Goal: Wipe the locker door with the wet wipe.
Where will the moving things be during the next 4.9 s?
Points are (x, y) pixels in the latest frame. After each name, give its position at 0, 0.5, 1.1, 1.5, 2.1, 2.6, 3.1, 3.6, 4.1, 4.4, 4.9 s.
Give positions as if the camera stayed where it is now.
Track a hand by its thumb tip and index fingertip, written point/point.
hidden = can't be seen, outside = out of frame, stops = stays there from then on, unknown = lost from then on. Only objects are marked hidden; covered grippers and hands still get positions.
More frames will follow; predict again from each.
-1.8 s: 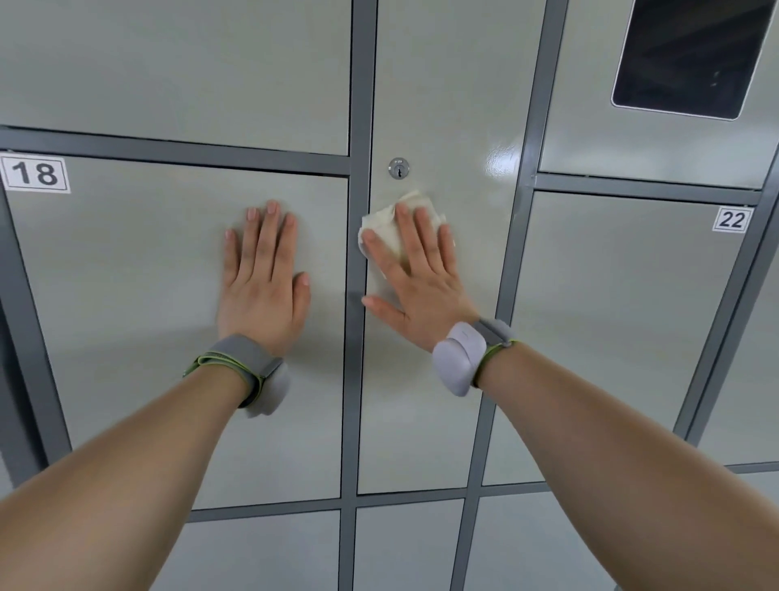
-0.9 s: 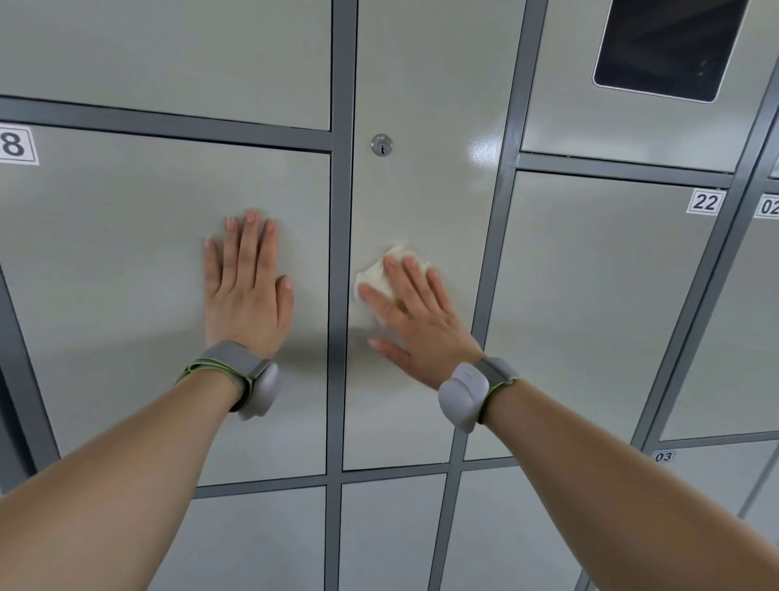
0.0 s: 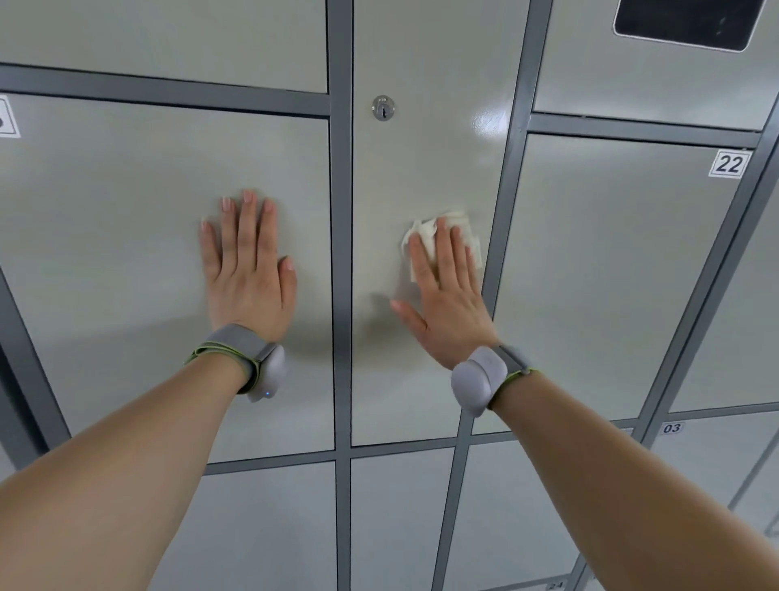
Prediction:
white wet wipe: (441, 246) (465, 225) (463, 246) (458, 255) (440, 280) (439, 250) (443, 239) (410, 289) (382, 302) (379, 255) (373, 323)
left hand: (280, 252)/(259, 197) (280, 252)/(260, 195) (281, 252)/(259, 196) (282, 252)/(259, 198) (278, 255)/(261, 201) (276, 255)/(262, 206) (274, 258)/(264, 207) (241, 291)/(203, 246) (241, 297)/(207, 256) (240, 300)/(210, 259) (242, 303)/(213, 261)
right hand: (392, 293)/(417, 231) (411, 259)/(446, 207) (407, 275)/(444, 226) (406, 281)/(439, 235) (391, 300)/(431, 257) (393, 272)/(435, 232) (393, 256)/(440, 216) (358, 309)/(404, 265) (330, 332)/(370, 287) (326, 281)/(370, 234) (327, 356)/(358, 308)

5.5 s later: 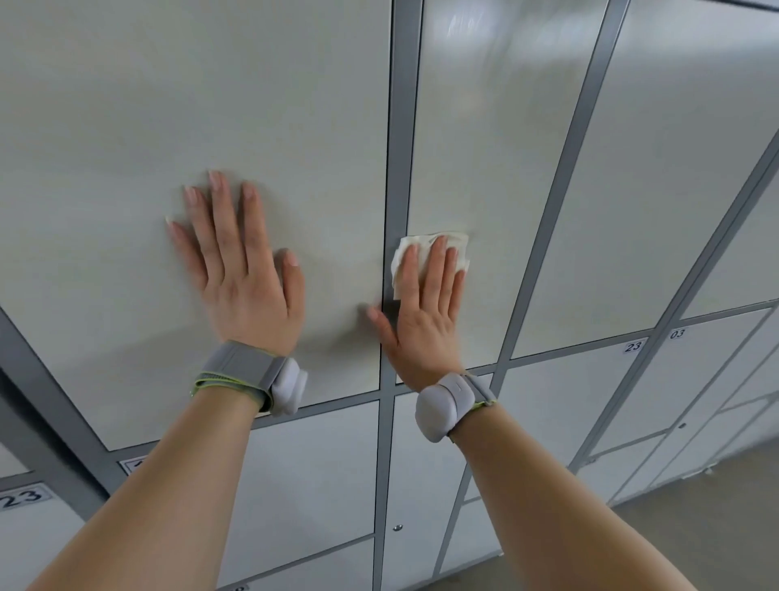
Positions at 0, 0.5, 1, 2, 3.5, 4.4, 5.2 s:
white wet wipe: (430, 264) (428, 278) (428, 266) (467, 299) (523, 258) (498, 334) (509, 318)
left hand: (273, 241)/(237, 182) (274, 244)/(239, 183) (275, 243)/(240, 183) (275, 248)/(241, 189) (283, 252)/(250, 193) (281, 257)/(251, 195) (289, 253)/(246, 199)
right hand: (370, 296)/(413, 245) (365, 307)/(415, 257) (365, 296)/(418, 242) (402, 309)/(463, 275) (464, 264)/(521, 239) (438, 329)/(497, 311) (449, 326)/(503, 302)

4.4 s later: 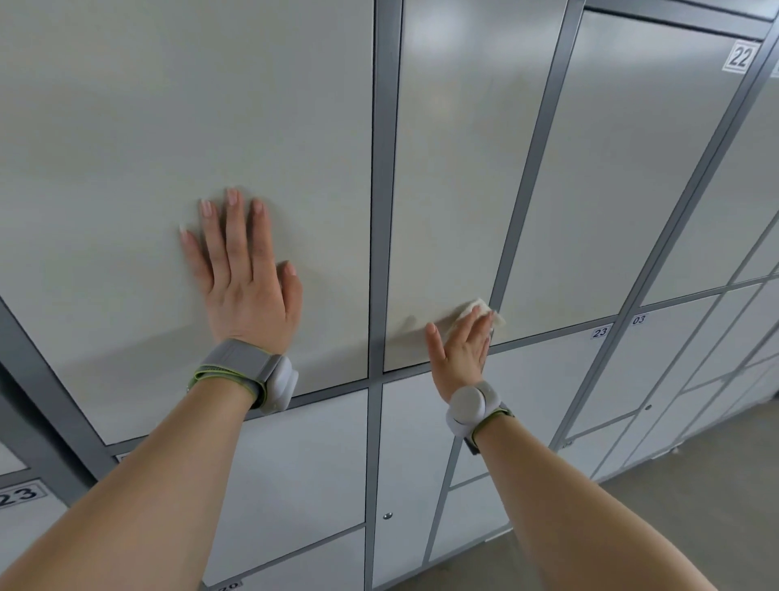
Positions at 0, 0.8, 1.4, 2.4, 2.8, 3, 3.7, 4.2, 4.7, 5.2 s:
white wet wipe: (477, 322) (486, 306) (482, 320) (442, 331) (434, 367) (431, 334) (424, 336) (406, 344) (397, 345) (392, 367)
left hand: (274, 252)/(246, 194) (282, 249)/(242, 198) (281, 258)/(242, 210) (288, 276)/(254, 220) (288, 280)/(256, 223) (289, 281)/(257, 224) (290, 287)/(263, 230) (283, 293)/(266, 237) (257, 299)/(245, 237) (214, 287)/(196, 223)
right hand: (422, 318)/(476, 301) (432, 314)/(480, 292) (433, 325)/(473, 305) (398, 342)/(441, 311) (390, 372)/(433, 346) (383, 349)/(426, 314) (376, 352)/(421, 318) (356, 354)/(403, 321) (344, 352)/(395, 323) (337, 372)/(393, 344)

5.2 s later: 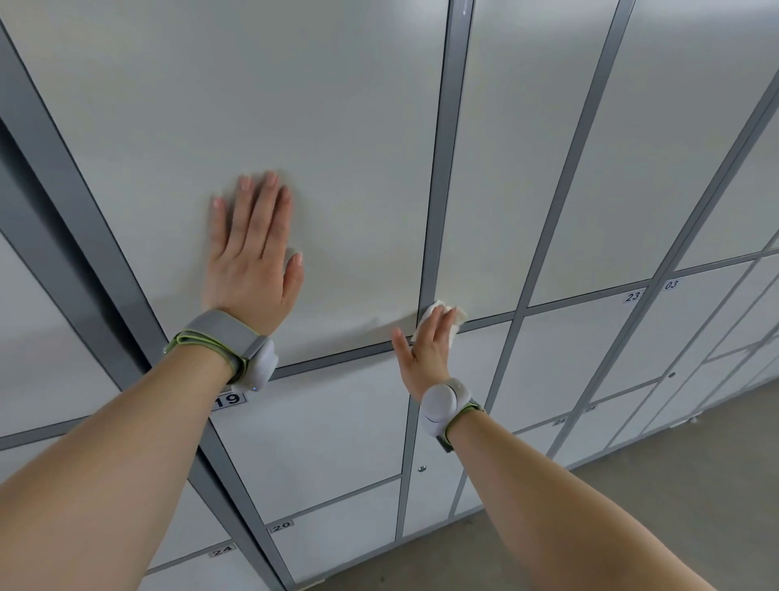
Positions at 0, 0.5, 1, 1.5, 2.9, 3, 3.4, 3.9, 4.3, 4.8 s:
white wet wipe: (439, 323) (429, 335) (426, 321) (441, 224) outside outside outside outside outside hidden
left hand: (291, 243)/(276, 182) (294, 246)/(279, 186) (295, 255)/(283, 196) (277, 188)/(248, 111) outside outside outside unknown
right hand: (389, 327)/(438, 303) (380, 349)/(425, 314) (384, 345)/(423, 301) (376, 242)/(428, 205) outside outside outside outside outside unknown

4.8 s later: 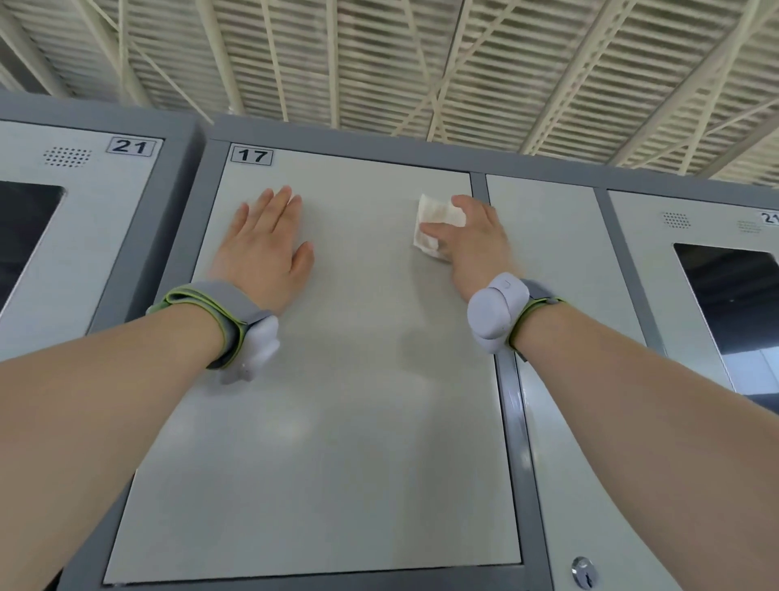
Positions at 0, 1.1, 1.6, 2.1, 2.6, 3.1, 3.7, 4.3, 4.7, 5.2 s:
white wet wipe: (444, 227) (436, 209) (445, 193) (446, 188) (443, 195) (435, 198) (422, 202) (421, 190) (390, 200) (372, 189)
left hand: (304, 243)/(292, 194) (308, 236)/(276, 191) (307, 238)/(276, 190) (302, 238)/(275, 190) (298, 239)/(275, 191) (300, 239)/(275, 190) (287, 233)/(276, 192) (245, 212)/(238, 172) (224, 211)/(213, 172) (223, 215)/(212, 170)
right hand: (456, 248)/(424, 217) (434, 224)/(414, 193) (439, 212)/(430, 180) (413, 200)/(426, 170) (392, 211)/(423, 177) (392, 217)/(413, 180) (383, 222)/(402, 182) (373, 209)/(403, 172) (348, 229)/(367, 182) (329, 213)/(350, 170)

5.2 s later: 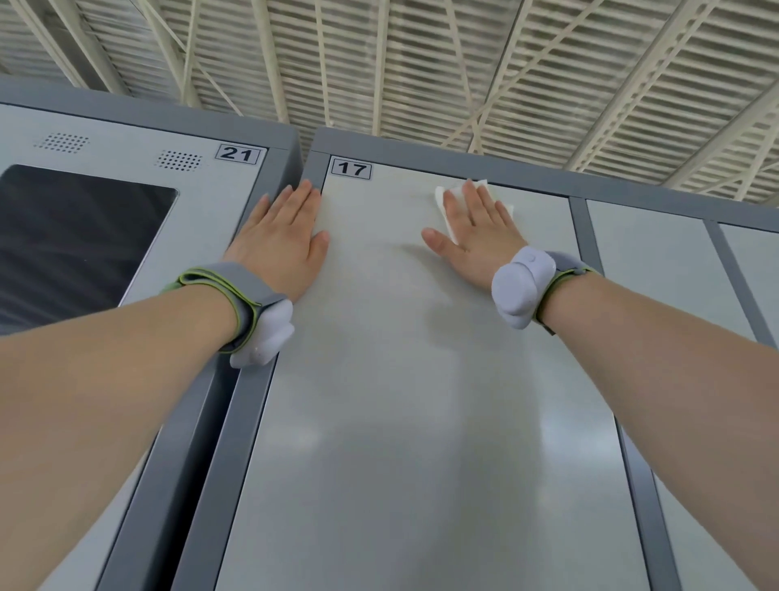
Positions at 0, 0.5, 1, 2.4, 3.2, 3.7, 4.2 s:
white wet wipe: (470, 208) (462, 197) (464, 193) (401, 194) (362, 202) (349, 204) (334, 199)
left hand: (320, 226)/(311, 182) (318, 226)/(310, 180) (317, 227)/(311, 182) (268, 231)/(255, 184) (260, 225)/(259, 185) (257, 227)/(261, 186) (247, 237)/(252, 189)
right hand: (425, 231)/(444, 188) (412, 215)/(441, 178) (410, 205)/(443, 175) (352, 212)/(374, 173) (325, 226)/(340, 184) (313, 228)/(323, 187) (290, 221)/(307, 180)

